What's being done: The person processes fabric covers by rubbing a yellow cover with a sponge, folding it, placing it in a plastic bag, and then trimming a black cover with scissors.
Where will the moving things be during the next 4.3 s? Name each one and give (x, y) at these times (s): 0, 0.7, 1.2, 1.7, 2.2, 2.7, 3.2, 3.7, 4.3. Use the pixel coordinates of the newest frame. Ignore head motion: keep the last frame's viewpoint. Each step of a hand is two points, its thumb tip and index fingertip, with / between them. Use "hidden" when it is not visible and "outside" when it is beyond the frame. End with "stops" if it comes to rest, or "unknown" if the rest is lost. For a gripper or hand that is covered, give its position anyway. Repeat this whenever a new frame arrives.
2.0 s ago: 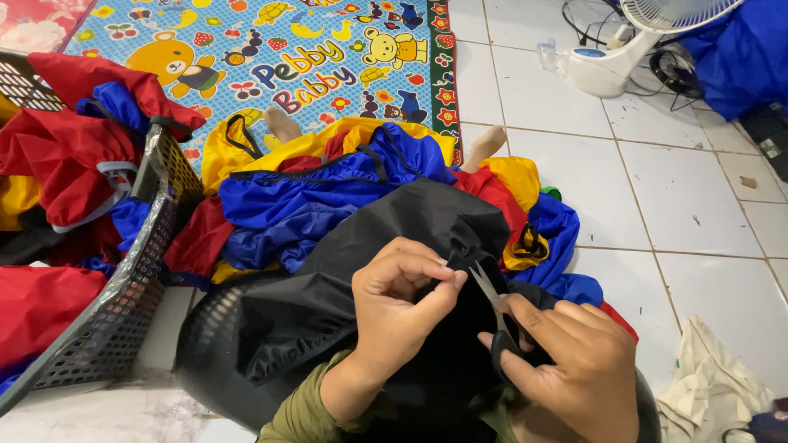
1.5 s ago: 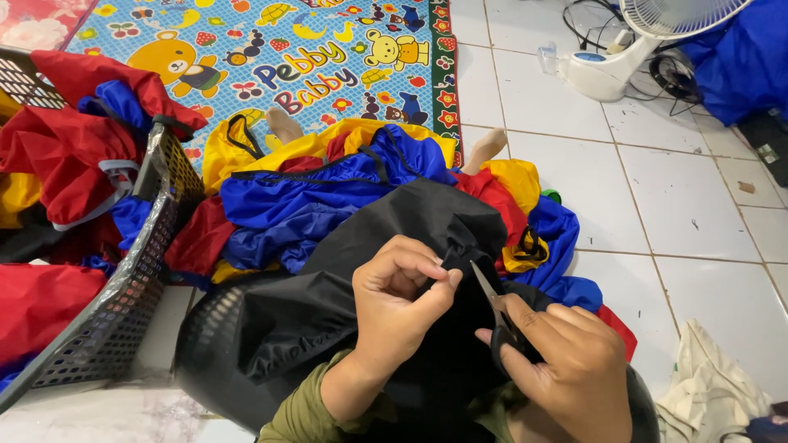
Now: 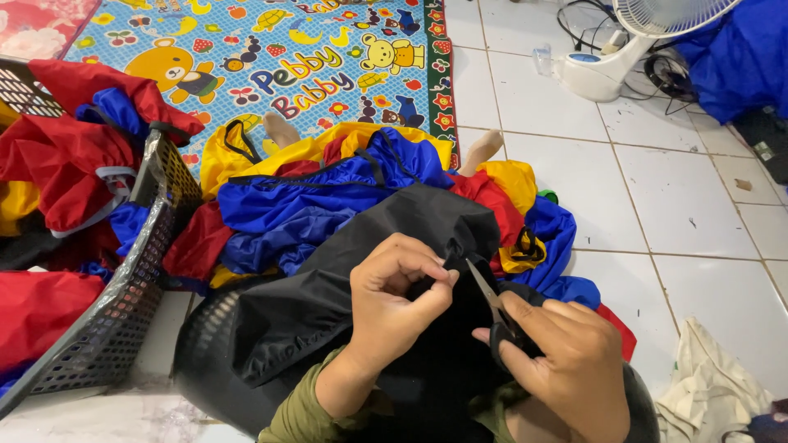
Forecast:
black fabric cover: (373, 276) (385, 282) (383, 283) (387, 282) (393, 282) (388, 288) stops
black-handled scissors: (500, 315) (530, 275) (531, 263) (539, 275) (539, 286) (522, 318) (511, 326) stops
left hand: (455, 275)/(448, 279) (465, 297)/(472, 274) (466, 306)/(457, 289) (471, 295)/(458, 296) (481, 303)/(465, 296) (458, 296)/(448, 291) (464, 301)/(454, 295) stops
right hand: (483, 325)/(506, 305) (495, 285)/(510, 250) (493, 273)/(501, 254) (491, 293)/(509, 249) (494, 294)/(507, 265) (492, 352)/(506, 297) (488, 355)/(499, 312) (494, 347)/(507, 315) (494, 348)/(502, 317)

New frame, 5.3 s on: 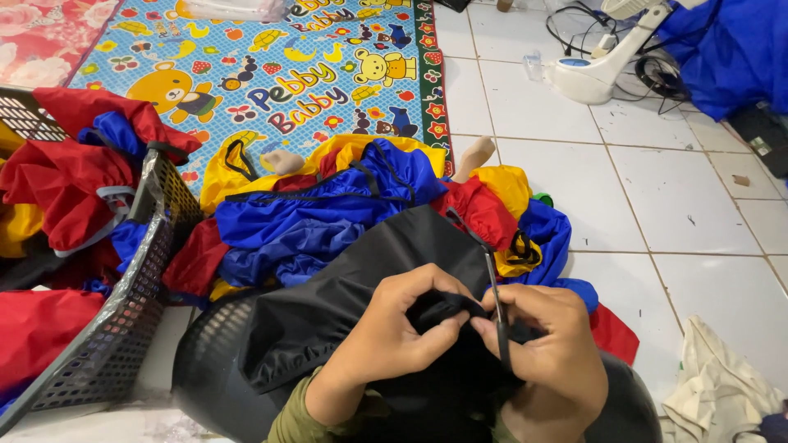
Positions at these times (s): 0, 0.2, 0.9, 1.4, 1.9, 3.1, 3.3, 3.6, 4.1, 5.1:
black fabric cover: (382, 298) (389, 299) (471, 299) (434, 305) (407, 299) (439, 298) (429, 286) (455, 288) (456, 326) (432, 298)
black-handled scissors: (501, 315) (535, 315) (661, 283) (595, 289) (480, 293) (542, 270) (505, 287) (576, 299) (703, 326) (615, 262)
left hand: (462, 314)/(464, 307) (448, 317)/(453, 303) (384, 260)/(393, 256) (409, 259)/(416, 252) (445, 288)/(452, 283) (358, 226)/(361, 216) (417, 257)/(428, 252) (411, 263)/(438, 238) (349, 328)/(369, 285) (381, 279)/(374, 287)
right hand: (476, 322)/(486, 314) (508, 319)/(516, 322) (624, 269)/(622, 273) (555, 289)/(564, 261) (468, 295)/(472, 283) (519, 285)/(542, 258) (475, 291)/(500, 246) (542, 304)/(546, 289) (665, 312)/(689, 305) (587, 285)/(595, 262)

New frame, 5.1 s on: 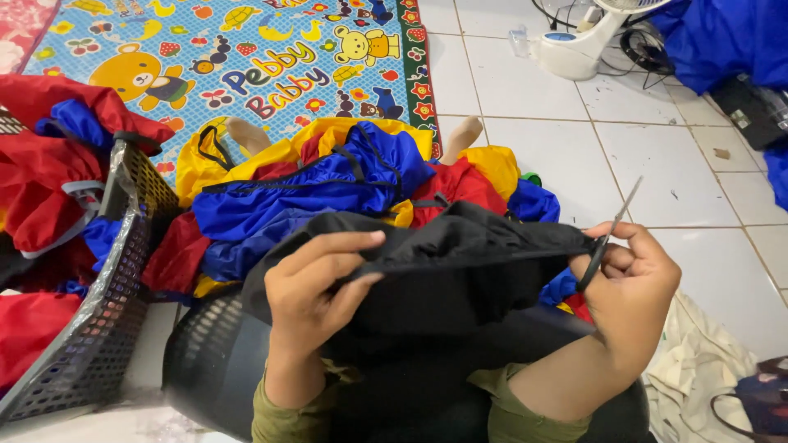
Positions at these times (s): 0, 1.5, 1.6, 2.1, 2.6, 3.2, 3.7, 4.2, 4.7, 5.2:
black fabric cover: (425, 283) (476, 274) (507, 249) (420, 301) (457, 301) (462, 314) (450, 310) (365, 273) (356, 269) (356, 267)
black-handled scissors: (607, 239) (689, 328) (741, 367) (699, 290) (696, 288) (665, 242) (632, 241) (500, 318) (460, 313) (461, 308)
left hand: (372, 267)/(364, 275) (372, 261)/(423, 204) (352, 264)/(387, 196) (293, 253)/(317, 259) (407, 290)/(357, 274) (411, 294)/(365, 266) (395, 257)/(383, 211) (417, 263)/(405, 249) (413, 264)/(397, 239) (418, 266)/(395, 224)
right hand: (580, 263)/(587, 239) (654, 296)/(662, 301) (737, 330)/(747, 327) (663, 277)/(672, 268) (667, 273)/(673, 264) (639, 244)/(639, 237) (582, 238)/(622, 235) (455, 348)/(501, 296) (422, 328)/(464, 313) (424, 320)/(463, 300)

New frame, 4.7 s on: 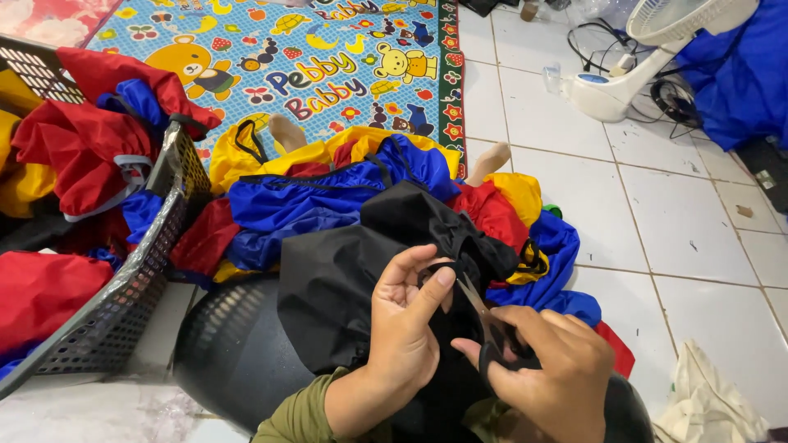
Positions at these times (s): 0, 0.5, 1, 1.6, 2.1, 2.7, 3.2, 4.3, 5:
black-handled scissors: (490, 327) (492, 323) (486, 322) (477, 318) (473, 315) (473, 309) (482, 321) (473, 316) (474, 314)
left hand: (448, 275)/(434, 249) (453, 277)/(433, 235) (454, 279)/(438, 244) (449, 278)/(440, 247) (448, 274)/(441, 252) (440, 272)/(433, 250) (440, 271)/(432, 250) (449, 272)/(438, 261) (450, 277)/(438, 269)
right hand: (451, 337)/(494, 328) (455, 330)/(494, 315) (448, 328)/(488, 317) (444, 326)/(479, 305) (438, 323)/(478, 317) (435, 332)/(473, 317) (438, 340)/(487, 321) (434, 340)/(472, 310) (441, 327)/(468, 311)

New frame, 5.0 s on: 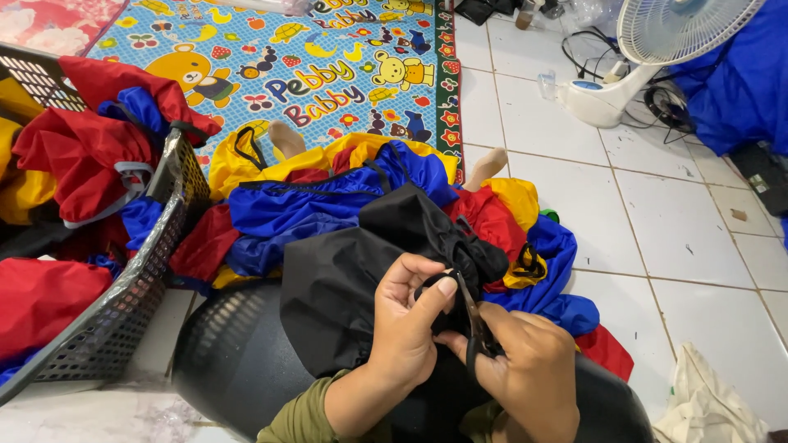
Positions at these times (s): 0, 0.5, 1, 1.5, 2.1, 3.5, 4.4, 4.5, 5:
black fabric cover: (392, 277) (391, 277) (409, 294) (483, 303) (478, 310) (473, 309) (485, 290) (491, 276) (506, 277)
black-handled scissors: (474, 320) (489, 325) (516, 322) (690, 354) (635, 323) (627, 282) (569, 281) (631, 293) (665, 269)
left hand: (450, 283)/(438, 276) (447, 280)/(435, 273) (480, 316)/(478, 295) (425, 300)/(441, 287) (437, 279)/(450, 282) (388, 255)/(378, 279) (436, 263)/(476, 257) (412, 266)/(458, 249) (433, 278)/(437, 282)
right hand: (442, 333)/(469, 317) (449, 346)/(477, 324) (484, 320)/(484, 287) (650, 316)/(638, 320) (587, 296)/(612, 277) (610, 290)/(610, 329) (539, 281)/(541, 269) (596, 285)/(590, 275) (634, 251)/(642, 268)

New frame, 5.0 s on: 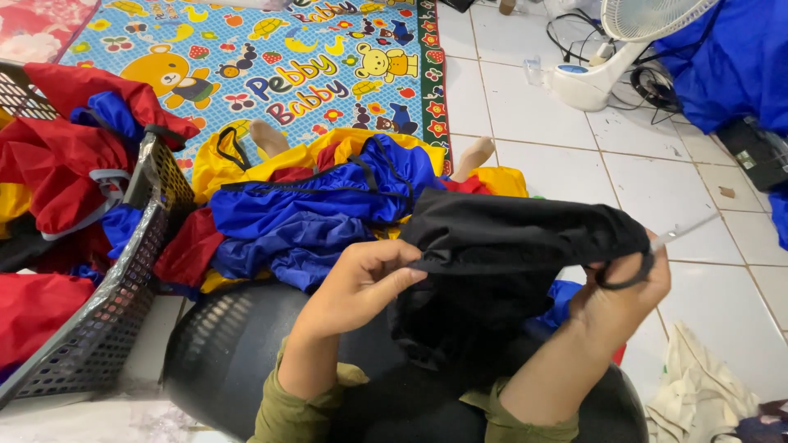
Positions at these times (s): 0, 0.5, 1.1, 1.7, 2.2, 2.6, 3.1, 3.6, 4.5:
black fabric cover: (492, 265) (478, 253) (440, 250) (411, 238) (422, 237) (400, 263) (403, 262) (403, 267) (403, 273)
black-handled scissors: (650, 249) (587, 251) (604, 280) (428, 267) (521, 263) (503, 289) (542, 298) (540, 291) (515, 308)
left hand: (419, 269)/(422, 273) (397, 235)/(418, 223) (367, 217)/(385, 205) (326, 215)/(332, 202) (378, 247)/(378, 261) (418, 251)/(449, 249) (419, 254)/(457, 257) (437, 266)/(450, 259) (443, 264)/(431, 249)
right hand: (619, 232)/(628, 249) (549, 242)/(609, 214) (551, 296)/(580, 264) (424, 279)/(434, 256) (501, 232)/(515, 236) (455, 295)/(484, 265) (481, 286)/(502, 264) (477, 295)/(503, 238) (477, 338)/(513, 289)

